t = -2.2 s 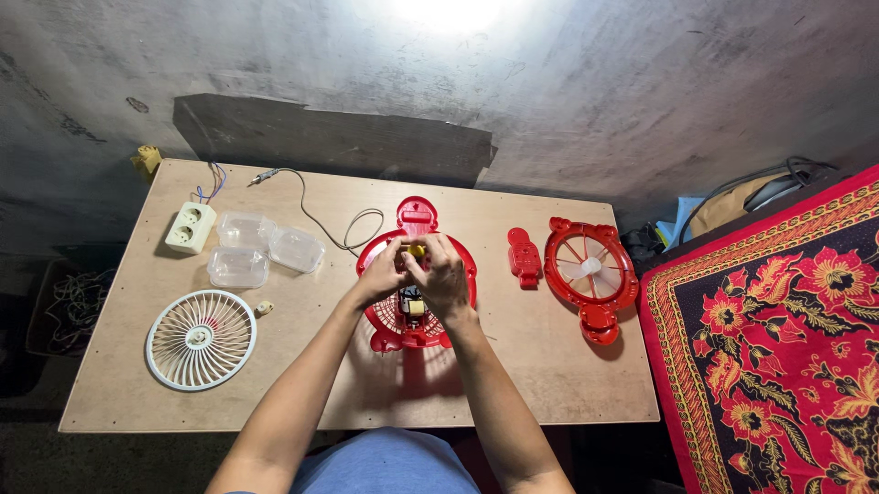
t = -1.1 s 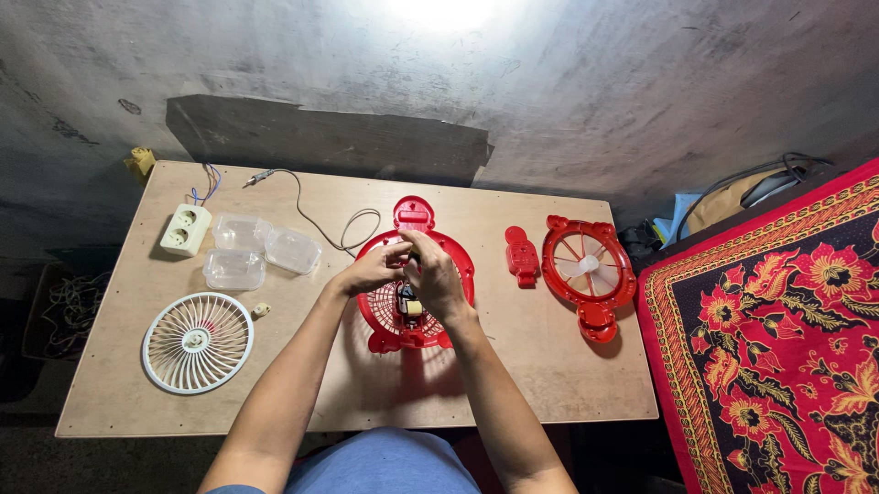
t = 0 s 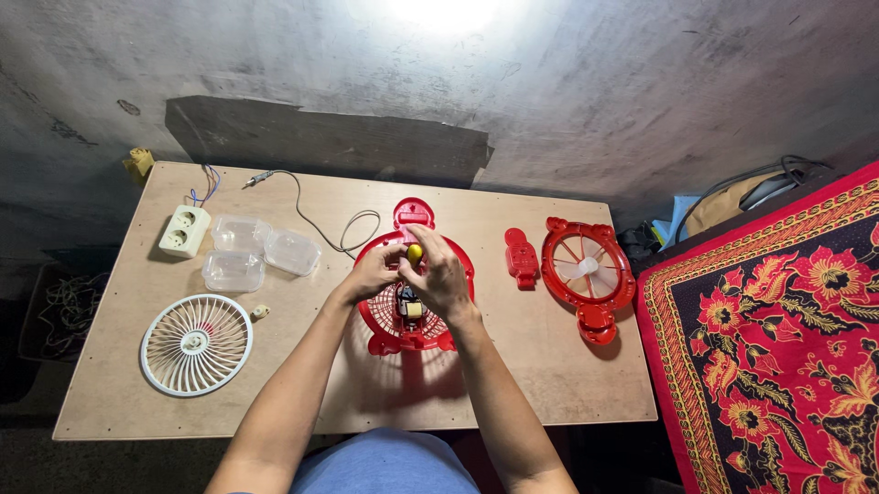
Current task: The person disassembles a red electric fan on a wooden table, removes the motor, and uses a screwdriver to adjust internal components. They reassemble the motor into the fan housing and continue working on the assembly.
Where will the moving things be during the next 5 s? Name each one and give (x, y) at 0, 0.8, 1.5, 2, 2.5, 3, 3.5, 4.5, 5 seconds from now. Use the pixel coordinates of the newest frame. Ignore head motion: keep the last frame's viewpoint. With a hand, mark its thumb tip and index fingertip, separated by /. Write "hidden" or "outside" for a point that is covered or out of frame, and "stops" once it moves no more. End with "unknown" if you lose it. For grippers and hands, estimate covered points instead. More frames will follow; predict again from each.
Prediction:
left hand: (410, 270)/(419, 254) (409, 270)/(420, 251) (410, 276)/(417, 243) (411, 276)/(413, 255) (409, 276)/(421, 264) (418, 283)/(421, 242) (415, 276)/(415, 253) (404, 275)/(404, 262) (399, 290)/(398, 252)
right hand: (402, 258)/(408, 225) (404, 265)/(403, 233) (409, 260)/(405, 240) (402, 252)/(418, 247) (405, 265)/(403, 234) (417, 255)/(412, 227) (405, 254)/(424, 231) stops

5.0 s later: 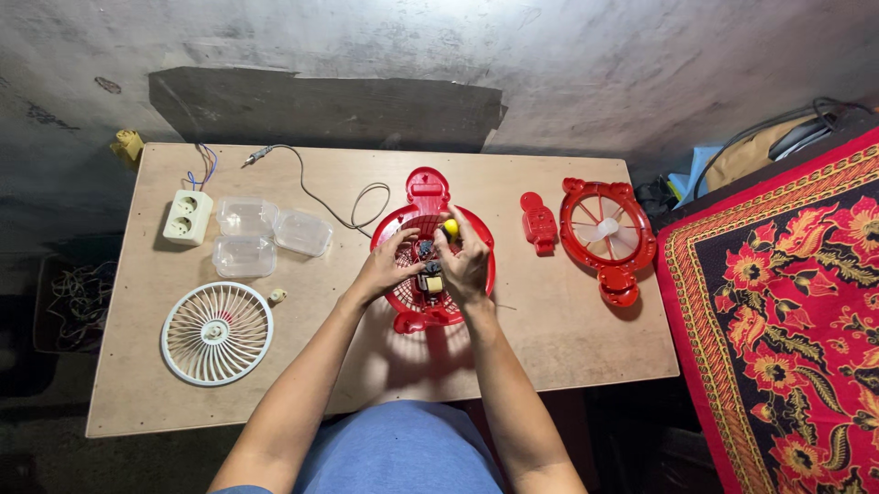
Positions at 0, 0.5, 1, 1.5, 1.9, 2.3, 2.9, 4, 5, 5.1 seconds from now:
yellow and black screwdriver: (448, 232) (463, 220) (514, 240) (511, 238) (500, 248) (508, 246) stops
left hand: (424, 268)/(418, 229) (424, 247)/(432, 234) (471, 226)/(479, 221) (502, 239)/(504, 210) (496, 245)/(495, 215) (453, 255)/(452, 229) (416, 279)/(418, 262) (422, 295)/(421, 269) (424, 281)/(422, 266) (425, 280)/(423, 264)
right hand: (441, 230)/(451, 203) (490, 205)/(499, 186) (527, 255)/(527, 239) (510, 253)/(518, 245) (496, 263)/(510, 251) (503, 250)/(511, 237) (434, 278)/(430, 263) (436, 285)/(429, 266) (444, 280)/(442, 269) (445, 279)/(442, 266)

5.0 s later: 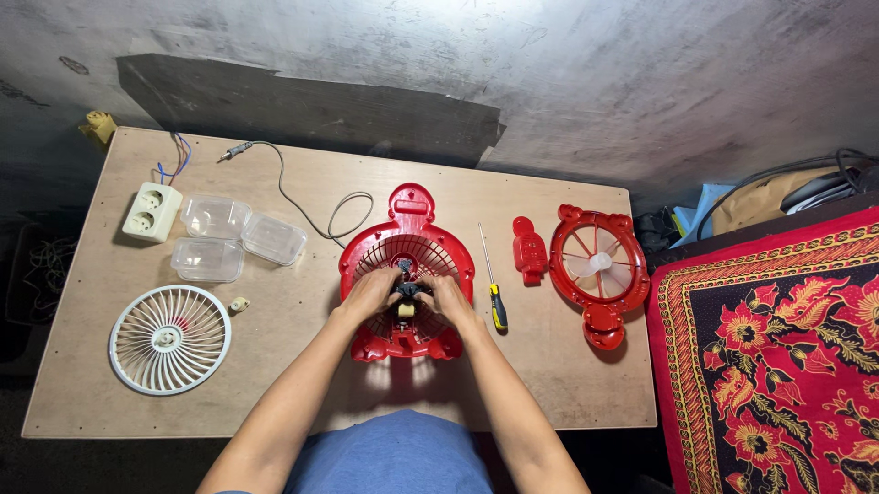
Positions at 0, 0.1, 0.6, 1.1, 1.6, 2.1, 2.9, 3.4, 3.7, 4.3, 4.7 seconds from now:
metal rotor with black bracket: (407, 290) (408, 289) (418, 266) (430, 270) (473, 279) (526, 297) (529, 300) (529, 317) stops
left hand: (397, 295)/(397, 279) (398, 294)/(397, 278) (408, 269)/(410, 255) (425, 269)/(430, 256) (466, 291)/(467, 258) (522, 303)/(520, 290) (527, 305)/(532, 284) (492, 298)/(491, 276) (413, 297)/(407, 274) (395, 287)/(386, 266) (408, 276)/(398, 265)
right hand: (419, 296)/(419, 283) (420, 295)/(418, 281) (430, 275)/(429, 256) (443, 265)/(440, 254) (493, 277)/(489, 272) (543, 297)/(540, 295) (541, 301)/(543, 297) (512, 285)/(512, 272) (422, 312)/(420, 276) (413, 320)/(405, 277) (410, 312)/(415, 267)

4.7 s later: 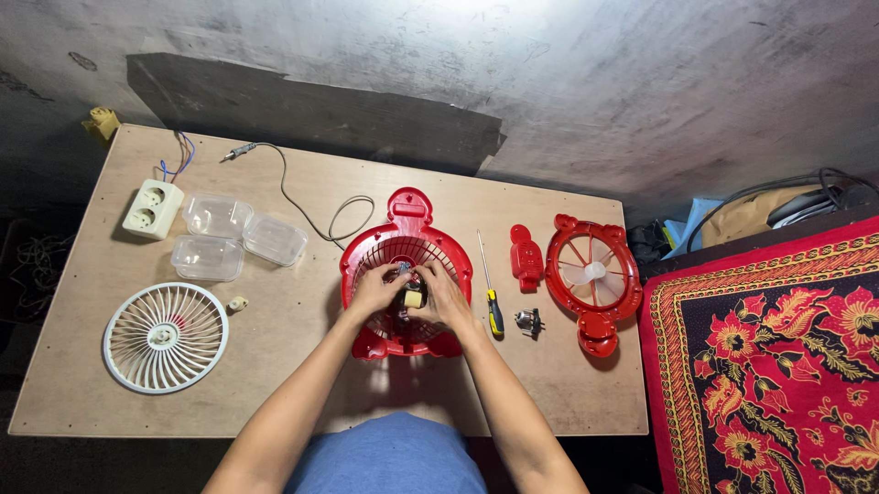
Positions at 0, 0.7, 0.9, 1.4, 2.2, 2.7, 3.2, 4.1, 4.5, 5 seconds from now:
motor stator with yellow coil: (413, 292) (430, 286) (408, 294) (396, 297) (401, 298) (414, 287) (408, 296) (396, 291) (395, 288) (408, 282)
small black bearing bracket: hidden hidden hidden hidden hidden (466, 271) (512, 348) stops
left hand: (409, 276)/(398, 265) (393, 266)/(393, 259) (398, 273)/(396, 271) (390, 277)/(387, 273) (392, 277)/(385, 260) (424, 271)/(420, 254) (497, 310)/(497, 292) (374, 273)/(369, 251) (368, 278)/(369, 256) (413, 283)/(404, 267)
right hand: (412, 312)/(417, 267) (426, 304)/(434, 264) (406, 316)/(413, 270) (394, 318)/(400, 271) (427, 279)/(424, 278) (472, 265)/(475, 257) (521, 331)/(522, 331) (401, 310)/(399, 264) (397, 305)/(397, 262) (407, 301)/(418, 250)

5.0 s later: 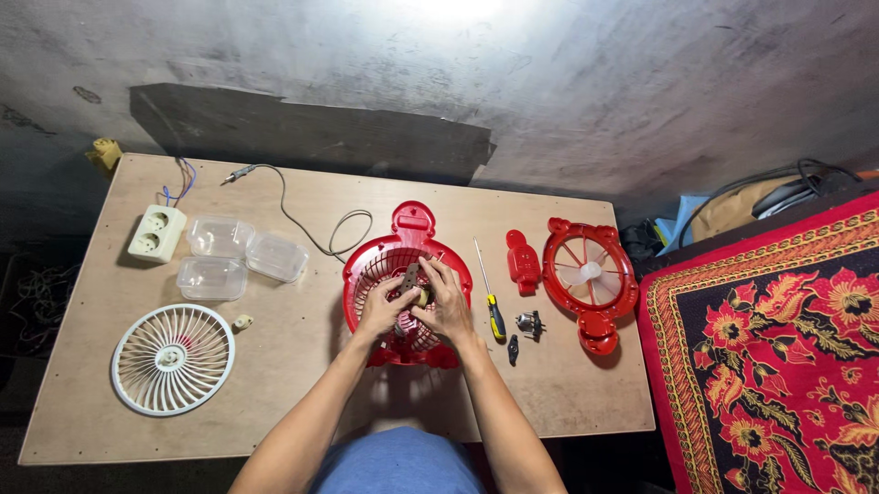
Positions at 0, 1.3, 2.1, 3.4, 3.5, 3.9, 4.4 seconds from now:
motor stator with yellow coil: (413, 290) (435, 297) (451, 287) (413, 290) stops
small black bearing bracket: (514, 350) (514, 350) (513, 325) (422, 280) stops
left hand: (417, 292)/(408, 276) (445, 315)/(424, 275) (455, 309)/(436, 265) (416, 315)/(400, 263) (416, 314)/(402, 262) (423, 312)/(412, 259) (417, 312)/(409, 257)
right hand: (413, 309)/(421, 257) (455, 296)/(456, 279) (503, 329)/(512, 318) (434, 272)/(419, 264) (437, 270)/(421, 267) (439, 264)/(428, 267) (436, 274)/(426, 265)

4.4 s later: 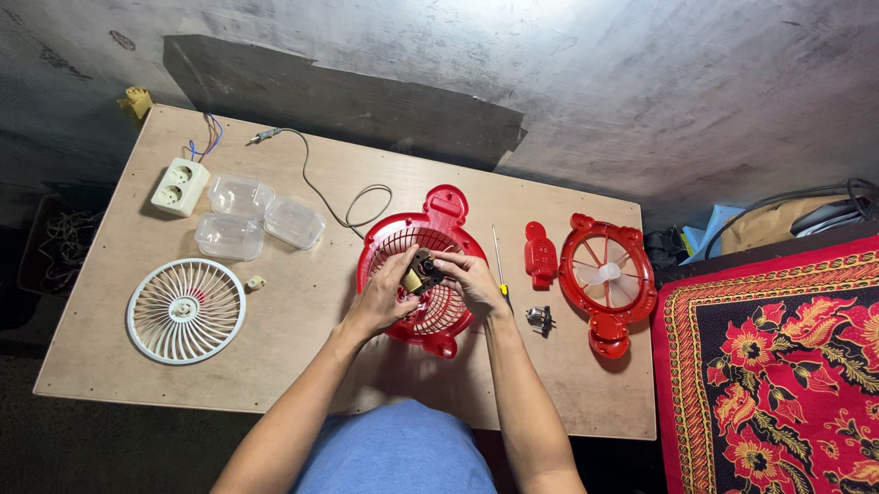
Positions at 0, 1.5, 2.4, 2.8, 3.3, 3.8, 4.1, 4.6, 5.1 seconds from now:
motor stator with yellow coil: (419, 274) (406, 259) (423, 287) (414, 293) (413, 295) (412, 290) (437, 286) (479, 289) (487, 283)
small black bearing bracket: (429, 266) (413, 249) (426, 273) (419, 279) (417, 282) (420, 276) (447, 273) (493, 277) (500, 269)
left hand: (415, 300)/(414, 243) (425, 272)/(404, 235) (412, 268)/(417, 267) (408, 275)/(408, 276) (408, 277)/(404, 275) (408, 272)/(404, 265) (432, 271)/(436, 263) (476, 276)/(475, 266) (480, 271)/(477, 261)
right hand: (440, 264)/(431, 254) (428, 260)/(426, 245) (440, 273)/(434, 265) (426, 281)/(425, 271) (426, 281)/(427, 272) (429, 279)/(426, 267) (454, 275)/(452, 260) (548, 304)/(549, 287) (541, 313)/(548, 298)

